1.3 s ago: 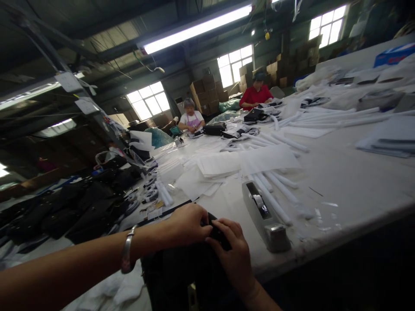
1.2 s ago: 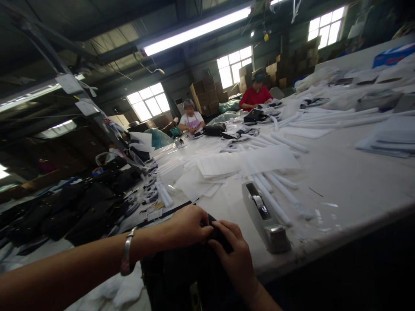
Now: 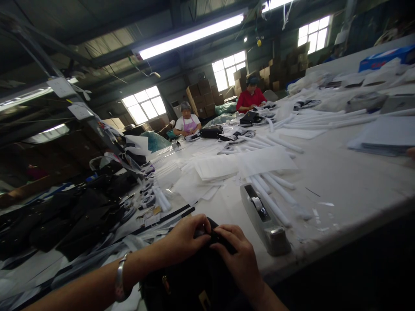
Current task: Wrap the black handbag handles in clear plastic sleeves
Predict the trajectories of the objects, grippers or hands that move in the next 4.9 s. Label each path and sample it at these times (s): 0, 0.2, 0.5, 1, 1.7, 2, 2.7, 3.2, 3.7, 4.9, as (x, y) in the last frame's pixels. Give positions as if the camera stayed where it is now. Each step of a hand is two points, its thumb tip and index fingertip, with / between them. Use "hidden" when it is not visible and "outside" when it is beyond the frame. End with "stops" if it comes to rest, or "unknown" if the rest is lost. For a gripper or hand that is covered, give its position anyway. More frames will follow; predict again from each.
black handbag: (189, 278) (189, 278) (199, 284) (203, 284) (201, 281) (202, 283) (192, 285) (194, 286) (195, 292) (192, 286)
black strap in clear plastic sleeve: (146, 240) (146, 239) (148, 240) (150, 239) (153, 238) (154, 238) (159, 236) (163, 231) (167, 235) (173, 242)
left hand: (210, 238)/(212, 236) (208, 239)/(215, 228) (218, 258)/(221, 240) (213, 250)/(216, 238) (212, 248)/(215, 237) (214, 251)/(216, 237) (216, 243)/(213, 237) (219, 241)/(217, 236) (215, 245)/(213, 237) (174, 221)/(181, 223)
right hand: (216, 242)/(214, 231) (217, 242)/(215, 234) (219, 247)/(220, 245) (247, 241)/(246, 245) (274, 255)/(270, 252) (242, 248)/(233, 234) (223, 242)/(224, 242) (224, 241)/(226, 242) (222, 244)/(223, 245) (202, 240)/(197, 223)

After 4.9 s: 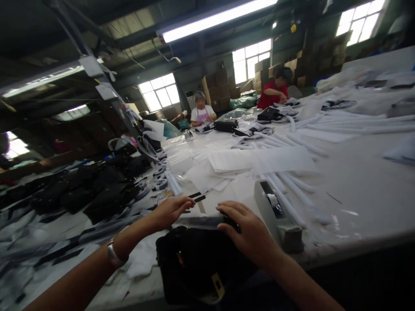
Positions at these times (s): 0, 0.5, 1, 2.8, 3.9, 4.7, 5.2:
black handbag: (202, 263) (203, 245) (203, 245) (195, 264) (177, 251) (181, 248) (182, 256)
black strap in clear plastic sleeve: (191, 221) (183, 219) (188, 221) (123, 245) (149, 248) (170, 240) (151, 254)
left hand: (193, 203)/(198, 206) (141, 221)/(152, 207) (143, 199)/(149, 196) (181, 241)/(187, 227) (144, 225)/(146, 210) (121, 229)/(128, 214) (140, 223)/(143, 210)
right hand: (220, 223)/(216, 208) (186, 206)/(196, 214) (163, 194)/(173, 191) (122, 132)/(127, 140) (141, 206)/(140, 215) (164, 223)/(181, 232) (128, 218)/(131, 200)

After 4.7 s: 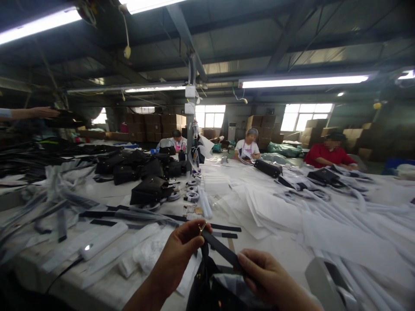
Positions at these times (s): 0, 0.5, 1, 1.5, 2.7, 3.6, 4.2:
black handbag: (224, 292) (234, 306) (248, 310) (246, 309) (240, 306) (229, 305) (223, 299)
black strap in clear plastic sleeve: (235, 278) (236, 288) (236, 287) (250, 280) (242, 276) (235, 286) (229, 282)
left hand: (205, 238)/(204, 223) (226, 242)/(225, 229) (234, 249)/(235, 236) (238, 248)/(236, 228) (234, 242)/(232, 228) (225, 262)/(226, 235) (214, 242)/(210, 227)
right hand: (236, 254)/(242, 275) (215, 231)/(211, 211) (281, 169)/(262, 175) (247, 224)/(239, 227) (239, 235)/(232, 229) (262, 173)/(254, 167) (258, 192)/(266, 206)

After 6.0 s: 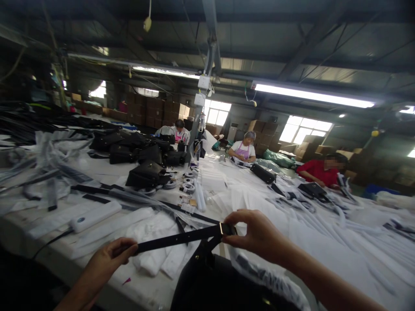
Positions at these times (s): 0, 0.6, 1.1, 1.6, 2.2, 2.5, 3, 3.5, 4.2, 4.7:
black handbag: (224, 287) (213, 283) (222, 291) (238, 290) (235, 291) (231, 290) (231, 297) (231, 295) (231, 294) (227, 293)
black strap in clear plastic sleeve: (241, 262) (232, 270) (234, 271) (244, 273) (239, 282) (236, 285) (233, 297) (230, 298) (230, 301) (229, 297)
left hand: (141, 246)/(137, 246) (149, 218)/(148, 213) (225, 253)/(220, 227) (229, 247)/(232, 236) (208, 252)/(208, 240) (211, 254)/(209, 243) (211, 255)/(216, 242) (210, 258)/(210, 238) (212, 264)/(209, 240) (211, 261)/(208, 235)
right hand: (224, 242)/(223, 231) (215, 231)/(206, 206) (227, 197)/(229, 210) (241, 252)/(232, 230) (237, 251)/(233, 239) (242, 226)/(232, 207) (230, 257)/(225, 245) (225, 237)/(220, 236) (222, 248)/(221, 253) (208, 253)/(206, 241)

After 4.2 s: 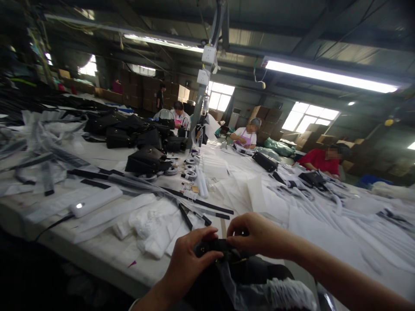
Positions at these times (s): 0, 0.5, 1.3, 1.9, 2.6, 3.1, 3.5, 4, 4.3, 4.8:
black handbag: (241, 285) (237, 284) (232, 279) (246, 291) (263, 293) (264, 289) (257, 285) stops
black strap in clear plastic sleeve: (240, 292) (239, 288) (242, 276) (251, 291) (271, 270) (258, 242) (252, 240) (241, 236) (249, 234) (244, 237)
left hand: (220, 253)/(216, 229) (218, 250)/(215, 225) (164, 246)/(161, 237) (198, 230)/(201, 220) (238, 228)/(236, 225) (245, 237)/(235, 233) (242, 241)/(231, 234) (242, 239)/(232, 229) (242, 232)/(232, 235) (242, 238)/(230, 228)
right hand: (231, 239)/(229, 244) (216, 243)/(214, 231) (219, 244)/(213, 231) (234, 247)/(221, 219) (252, 246)/(250, 249) (252, 231)/(249, 245) (245, 253)/(239, 232) (232, 254)/(236, 231) (239, 247)/(239, 230) (239, 247)/(237, 230)

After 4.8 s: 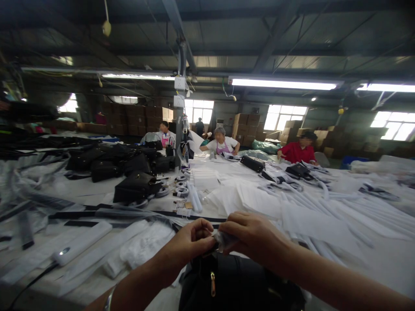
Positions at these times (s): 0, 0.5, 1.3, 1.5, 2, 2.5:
black handbag: (239, 283) (236, 284) (236, 286) (237, 286) (241, 292) (250, 300)
black strap in clear plastic sleeve: (224, 239) (214, 235) (230, 230) (230, 225) (259, 232) (252, 235)
left hand: (219, 240)/(213, 234) (211, 225)/(212, 231) (205, 226)/(209, 225) (205, 223)/(217, 234) (214, 225)/(221, 226) (201, 223)/(211, 224)
right hand: (222, 250)/(220, 235) (213, 241)/(214, 234) (220, 240)/(212, 226) (222, 231)/(216, 214) (204, 254)/(204, 257) (206, 253)/(204, 265)

